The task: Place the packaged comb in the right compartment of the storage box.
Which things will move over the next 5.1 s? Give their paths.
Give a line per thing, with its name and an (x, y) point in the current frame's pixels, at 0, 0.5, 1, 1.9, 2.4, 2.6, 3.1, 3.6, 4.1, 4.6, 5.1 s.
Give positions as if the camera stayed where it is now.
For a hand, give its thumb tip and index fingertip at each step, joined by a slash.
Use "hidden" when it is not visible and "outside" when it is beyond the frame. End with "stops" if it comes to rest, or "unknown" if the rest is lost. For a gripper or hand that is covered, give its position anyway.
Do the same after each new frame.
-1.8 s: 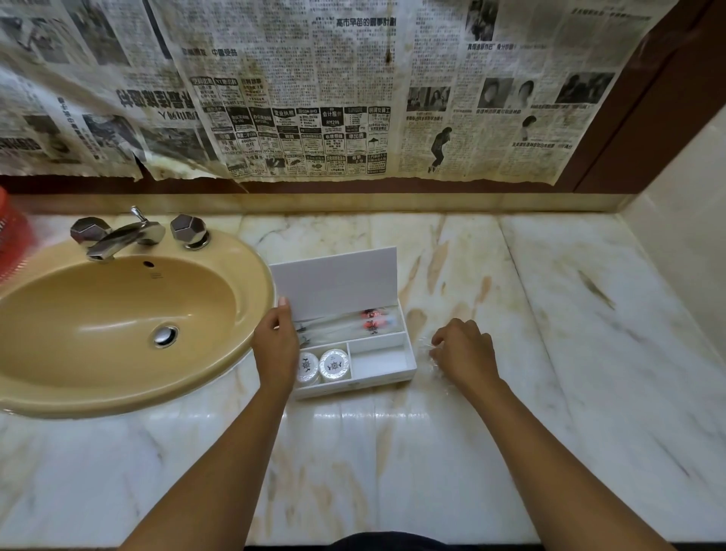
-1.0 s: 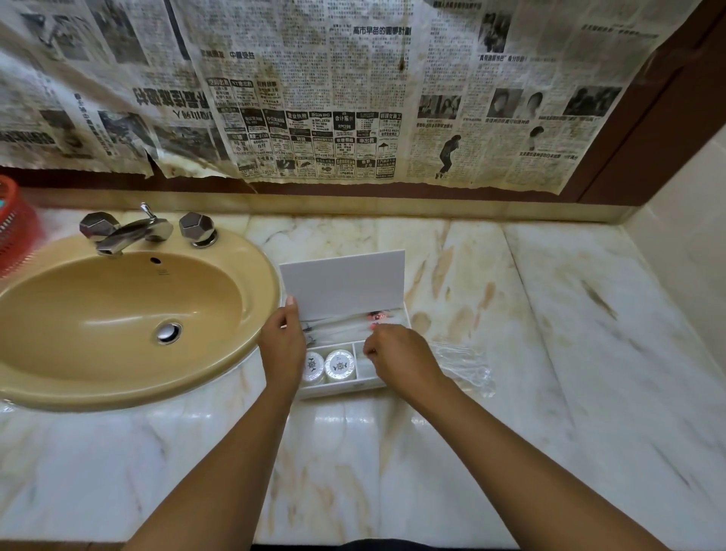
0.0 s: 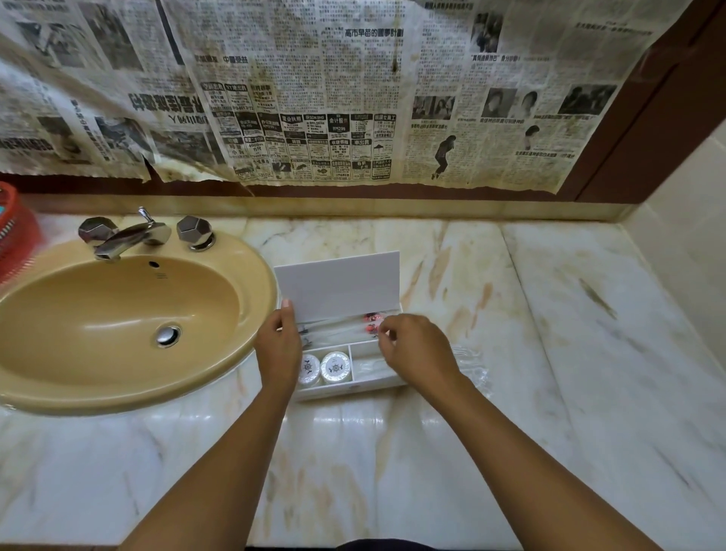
white floss pick: hidden (437, 361) (429, 336) (362, 364) hidden hidden hidden hidden hidden hidden hidden
white floss pick: hidden hidden hidden hidden hidden (430, 342) (427, 337) (368, 346) (358, 362) hidden hidden
right hand: (384, 328)/(378, 328) (458, 371)/(444, 355) (446, 333)/(425, 321) (382, 371)/(368, 370) (417, 317)/(409, 316) (444, 346)/(433, 337) (445, 334)/(430, 332) (390, 356)/(379, 359) (363, 360)/(367, 373) (421, 337)/(406, 327) (461, 367)/(449, 362)

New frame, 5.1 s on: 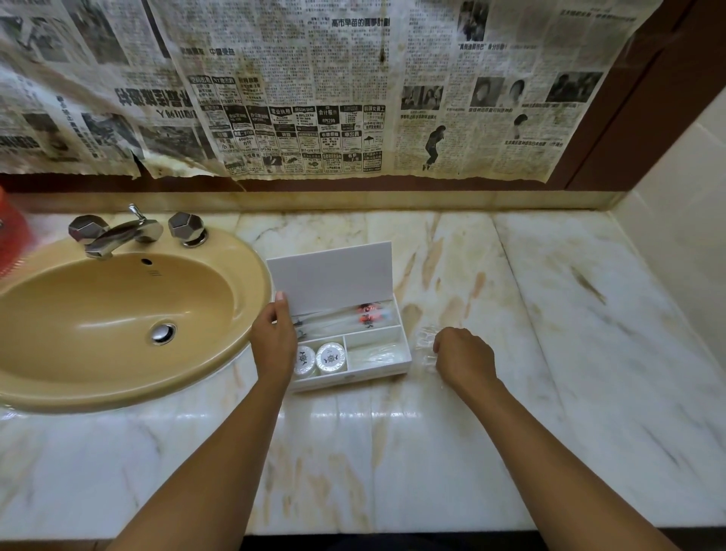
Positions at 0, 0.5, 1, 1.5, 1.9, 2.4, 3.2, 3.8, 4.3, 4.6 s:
white floss pick: (430, 347) (387, 320) (357, 351) hidden hidden hidden hidden hidden hidden hidden
white floss pick: hidden hidden hidden hidden hidden (428, 366) (425, 356) (421, 344) (418, 323) (368, 331)
right hand: (454, 355)/(442, 350) (395, 315)/(386, 313) (372, 351)/(363, 357) (378, 336)/(372, 338) (418, 341)/(410, 337) (449, 369)/(433, 362) (434, 362)/(430, 361) (442, 345)/(425, 341) (435, 323)/(420, 320) (374, 328)/(366, 327)

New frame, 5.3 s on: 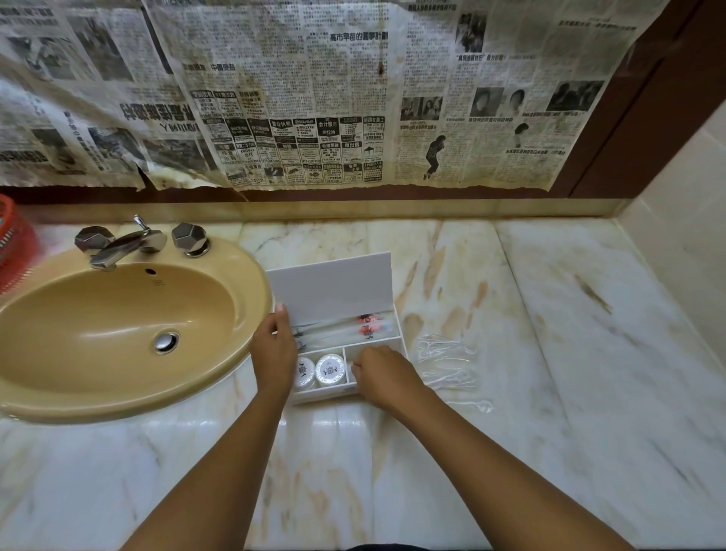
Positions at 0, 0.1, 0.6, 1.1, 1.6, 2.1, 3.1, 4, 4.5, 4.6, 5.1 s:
white floss pick: hidden hidden hidden (428, 363) (370, 335) (354, 360) (378, 360) hidden hidden hidden hidden
white floss pick: hidden hidden hidden hidden hidden hidden (444, 385) (360, 344) (361, 358) hidden hidden
right hand: (366, 369)/(366, 380) (358, 366)/(363, 376) (429, 355)/(417, 353) (446, 369)/(433, 360) (378, 332)/(369, 331) (361, 363)/(358, 379) (459, 390)/(451, 382) (371, 342)/(363, 347) (367, 354)/(360, 361) (372, 343)/(365, 352) (432, 359)/(423, 349)

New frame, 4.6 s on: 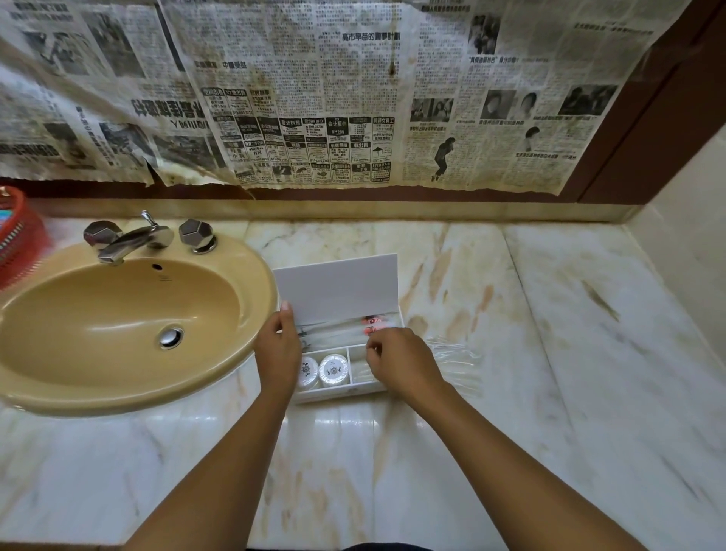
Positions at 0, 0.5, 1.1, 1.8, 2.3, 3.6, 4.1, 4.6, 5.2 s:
white floss pick: hidden hidden (437, 372) (387, 334) (358, 360) hidden hidden hidden hidden
right hand: (376, 345)/(369, 353) (436, 362)/(427, 351) (449, 375)/(442, 366) (401, 332)/(388, 329) (376, 364)/(365, 377) (450, 384)/(433, 375) (447, 379)/(436, 378) (452, 382)/(439, 376) (441, 375)/(436, 384)

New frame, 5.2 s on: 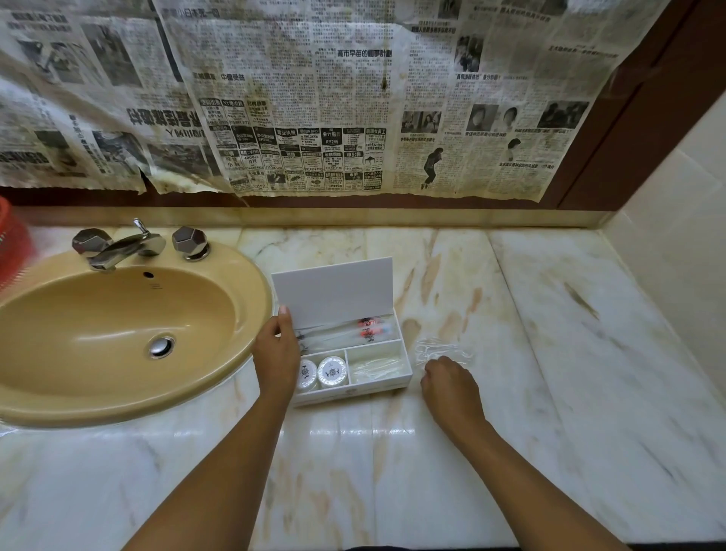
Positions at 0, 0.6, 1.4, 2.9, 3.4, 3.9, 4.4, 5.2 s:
white floss pick: (424, 373) (366, 353) hidden hidden hidden hidden hidden hidden
white floss pick: hidden hidden hidden (375, 347) (356, 365) hidden hidden hidden
white floss pick: hidden hidden hidden hidden hidden hidden (420, 368) (419, 338)
right hand: (436, 374)/(432, 383) (374, 354)/(372, 361) (370, 338)/(371, 352) (382, 344)/(372, 344) (362, 363)/(365, 375) (402, 326)/(397, 327) (439, 370)/(426, 369) (430, 332)/(420, 336)

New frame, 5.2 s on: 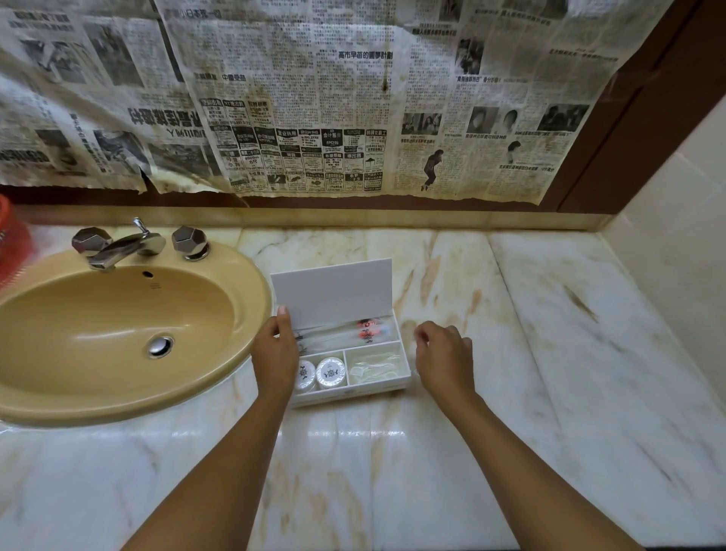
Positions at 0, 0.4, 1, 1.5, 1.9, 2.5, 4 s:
white floss pick: (417, 340) (365, 364) (358, 367) hidden hidden hidden hidden
white floss pick: hidden hidden hidden hidden (422, 374) (370, 349) hidden
right hand: (429, 334)/(419, 338) (382, 362)/(370, 363) (369, 363)/(371, 376) (430, 357)/(427, 338) (449, 379)/(436, 380) (374, 344)/(366, 343) (426, 381)/(418, 372)

